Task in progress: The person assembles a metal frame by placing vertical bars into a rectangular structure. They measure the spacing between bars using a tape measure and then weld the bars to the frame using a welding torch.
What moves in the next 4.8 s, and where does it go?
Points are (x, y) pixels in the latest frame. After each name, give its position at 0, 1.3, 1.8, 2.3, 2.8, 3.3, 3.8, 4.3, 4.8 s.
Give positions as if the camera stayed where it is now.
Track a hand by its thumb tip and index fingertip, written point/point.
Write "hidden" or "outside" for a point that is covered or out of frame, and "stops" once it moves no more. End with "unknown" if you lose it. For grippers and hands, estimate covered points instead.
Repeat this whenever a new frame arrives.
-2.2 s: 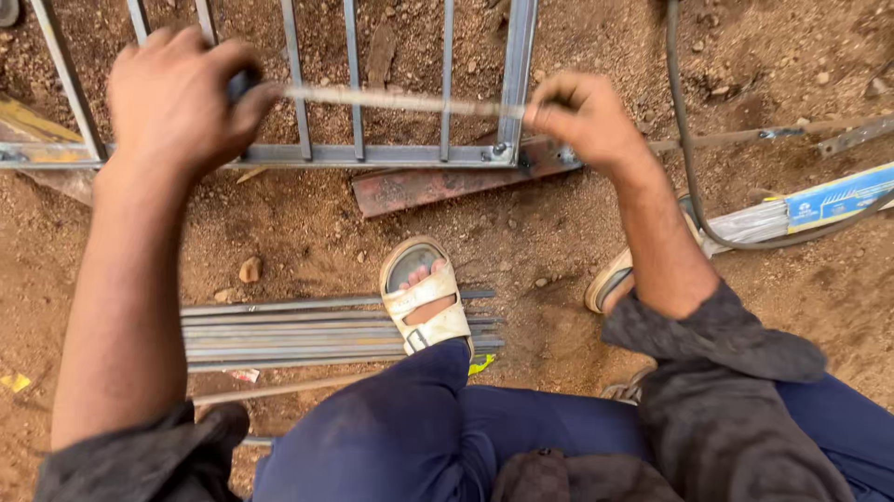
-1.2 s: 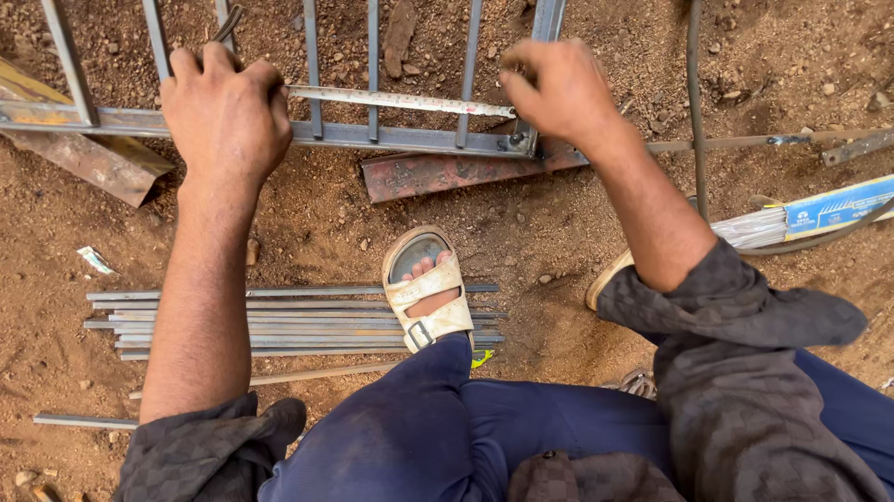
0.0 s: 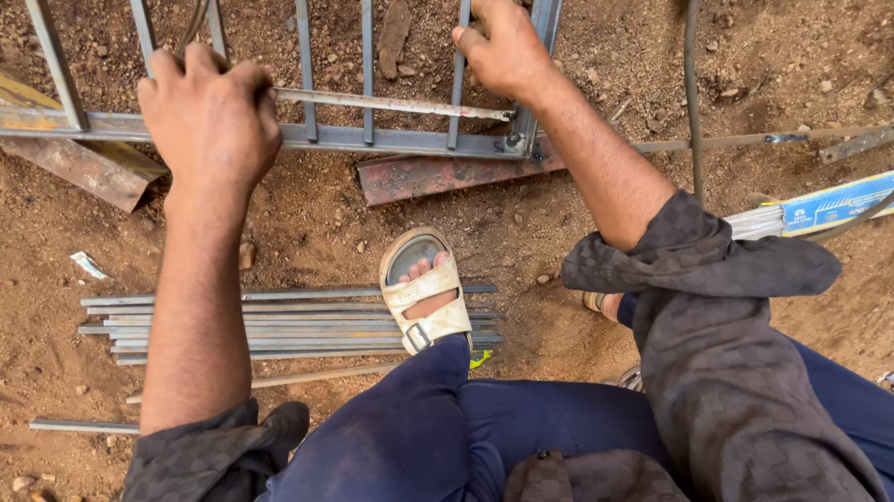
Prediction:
blue tape measure: (260, 93) (263, 104) (263, 107) (263, 107) (265, 107) (245, 110) (565, 128) (610, 130) (578, 139)
square steel bar: (458, 74) (455, 56) (455, 57) (449, 61) (440, 38) stops
square steel bar: (367, 71) (367, 71) (367, 71) (367, 71) (367, 71) (367, 71) (367, 71) outside (389, 40)
left hand: (263, 90)/(256, 93) (265, 102)/(259, 97) (267, 107)/(259, 100) (265, 106)/(258, 102) (264, 105)/(259, 101) (276, 106)/(274, 101) (452, 73)/(442, 43) (399, 74)/(377, 62) (387, 83)/(370, 62)
right hand: (458, 31)/(459, 26) (454, 31)/(458, 30) (454, 36)/(456, 35) (449, 30)/(459, 8) (489, 4)/outside (507, 59)/(518, 6) (545, 142)/(544, 70) (593, 141)/(595, 95) (559, 151)/(559, 126)

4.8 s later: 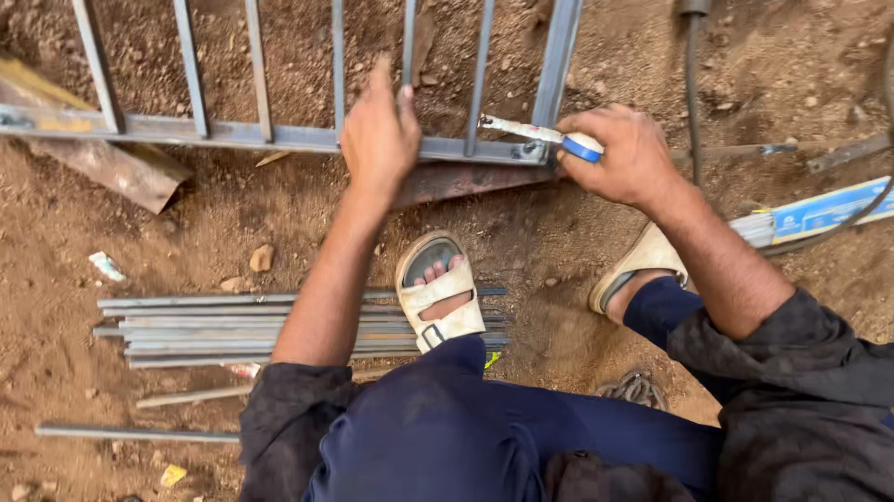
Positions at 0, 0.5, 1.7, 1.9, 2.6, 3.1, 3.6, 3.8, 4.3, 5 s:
blue tape measure: (583, 146) (588, 132) (575, 149) (573, 147) (548, 138) (513, 134) (508, 135) (507, 135) (507, 135) (463, 128)
square steel bar: (408, 56) (401, 64) (406, 59) (402, 58) (344, 47) stops
square steel bar: (338, 70) (338, 70) (338, 70) (338, 70) (331, 58) (309, 61) (302, 73) (299, 73) (298, 70) (223, 74)
square steel bar: (260, 70) (260, 70) (260, 70) (260, 70) (260, 70) (260, 70) (260, 70) (260, 70) (260, 70) (248, 50)
left hand: (408, 95)/(391, 75) (391, 110)/(390, 99) (405, 130)/(397, 135) (403, 129)/(396, 133) (346, 119)/(326, 123) (330, 138)/(312, 139) (329, 140)/(311, 142) (325, 137)/(311, 140) (327, 136)/(311, 140) (256, 122)/(245, 126)
right hand: (566, 158)/(565, 135) (573, 150)/(576, 131) (576, 161)/(569, 147) (574, 161)/(570, 147) (546, 151)/(538, 132) (514, 146)/(507, 130) (507, 148)/(503, 134) (504, 147)/(500, 132) (503, 148)/(499, 131) (456, 146)/(455, 125)

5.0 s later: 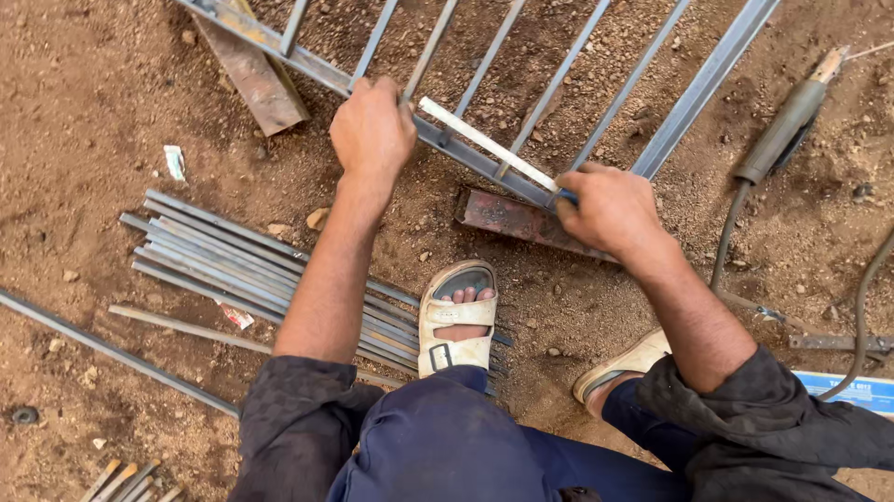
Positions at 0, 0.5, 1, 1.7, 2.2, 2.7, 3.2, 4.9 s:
blue tape measure: (568, 197) (547, 185) (535, 184) (533, 181) (538, 153) (512, 161) (501, 154) (506, 148)
square steel bar: (432, 50) (413, 58) (399, 60) (390, 54) (374, 35) stops
square steel bar: (373, 42) (373, 42) (373, 42) (373, 42) (373, 42) (349, 31) (331, 31) (275, 40)
left hand: (400, 104)/(387, 103) (392, 111)/(378, 115) (381, 108)/(372, 112) (377, 106)/(365, 110) (359, 80)/(343, 84) (329, 77)/(320, 87) (316, 65)/(310, 75) (300, 40)/(280, 30)
right hand: (559, 207)/(560, 191) (539, 195)/(540, 184) (530, 195)/(533, 182) (525, 189)/(526, 176) (530, 162)/(530, 144) (508, 171)/(510, 160) (497, 163)/(499, 154) (502, 158)/(501, 148)

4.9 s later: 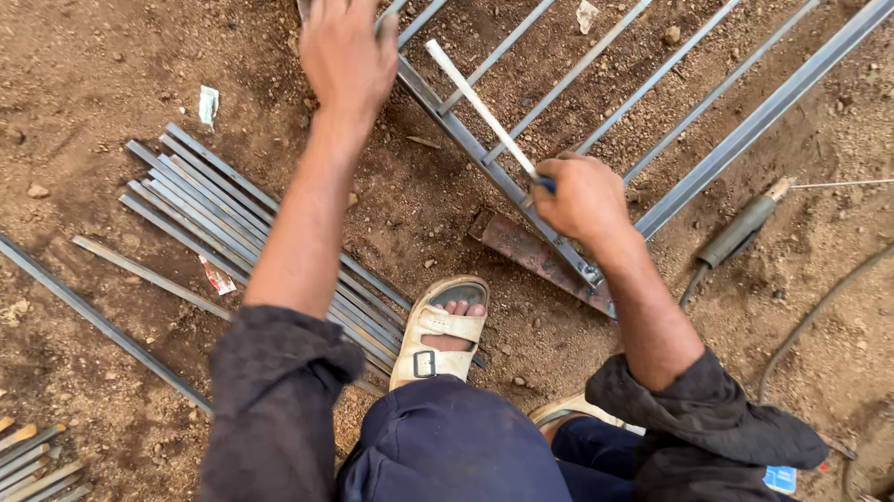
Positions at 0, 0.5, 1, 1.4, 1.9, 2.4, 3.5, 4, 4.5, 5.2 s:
blue tape measure: (546, 183) (585, 205) (549, 171) (496, 120) (484, 119) (480, 117) (444, 84) (706, 219) (568, 265) (537, 191)
square steel bar: (719, 91) (719, 91) (719, 91) (719, 91) (719, 91) (719, 91) (719, 91) (719, 91) (719, 91) (694, 279)
square steel bar: (391, 11) (368, 3) outside outside outside hidden (592, 43) stops
left hand: (396, 16)/outside outside outside outside outside outside (330, 8)/outside outside (552, 294)/(548, 267) (555, 280)/(551, 263)
right hand: (542, 190)/(540, 181) (571, 214)/(574, 195) (538, 176)/(539, 160) (496, 127)/(495, 123) (482, 125)/(483, 118) (485, 121)/(483, 122) (450, 90)/(448, 87) (717, 191)/(720, 184) (604, 259)/(584, 251) (566, 197)/(541, 189)

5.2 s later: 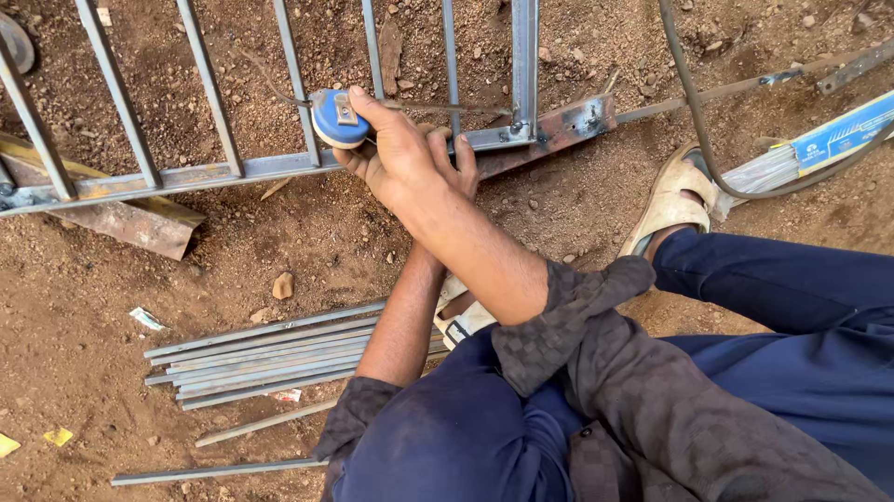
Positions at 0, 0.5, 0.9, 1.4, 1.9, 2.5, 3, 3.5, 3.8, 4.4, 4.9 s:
blue tape measure: (339, 117) (340, 118) (338, 120) (336, 123) (334, 122) (333, 123) (518, 107) (538, 124) (527, 126) (515, 130) (536, 100)
square steel bar: (451, 70) (437, 60) (435, 63) (437, 61) (438, 57) (434, 57) (426, 63) stops
square steel bar: (373, 53) (373, 53) (373, 53) (373, 53) (373, 53) (373, 53) (373, 53) (371, 79) (370, 82) (367, 90) (329, 72)
left hand: (464, 144)/(446, 135) (460, 138)/(448, 141) (458, 142)/(434, 127) (456, 137)/(440, 125) (457, 138)/(441, 126) (456, 135)/(442, 130) (403, 158)/(377, 164) (390, 156)/(381, 163) (390, 153)/(382, 163) (386, 157)/(380, 164) (321, 161)/(299, 174)
right hand: (360, 90)/(347, 106) (355, 91)/(346, 100) (353, 92)/(346, 105) (350, 94)/(345, 109) (347, 92)/(341, 107) (345, 93)/(339, 108) (514, 124)/(523, 102) (554, 139)/(565, 121) (543, 141)/(554, 125) (535, 144)/(555, 128) (549, 117)/(570, 100)

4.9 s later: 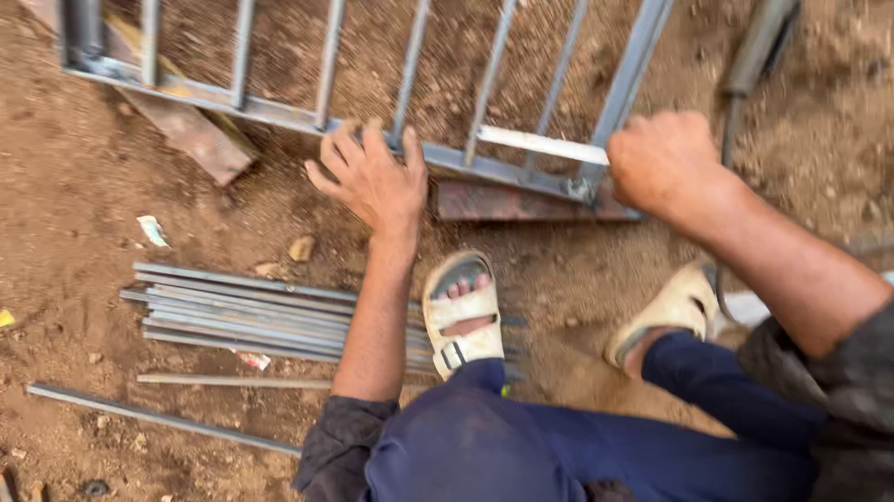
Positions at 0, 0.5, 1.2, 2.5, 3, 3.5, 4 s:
blue tape measure: (620, 159) (554, 158) (542, 158) (483, 134) (474, 128) stops
square steel bar: (411, 70) (403, 65) (399, 73) (336, 63) stops
left hand: (409, 132)/(382, 134) (397, 134)/(384, 134) (397, 130)/(388, 134) (321, 115)/(315, 123) stops
right hand: (627, 177)/(648, 171) (563, 166)/(566, 162) (552, 168)/(564, 168) (488, 145)/(496, 138) (484, 133)/(498, 132) stops

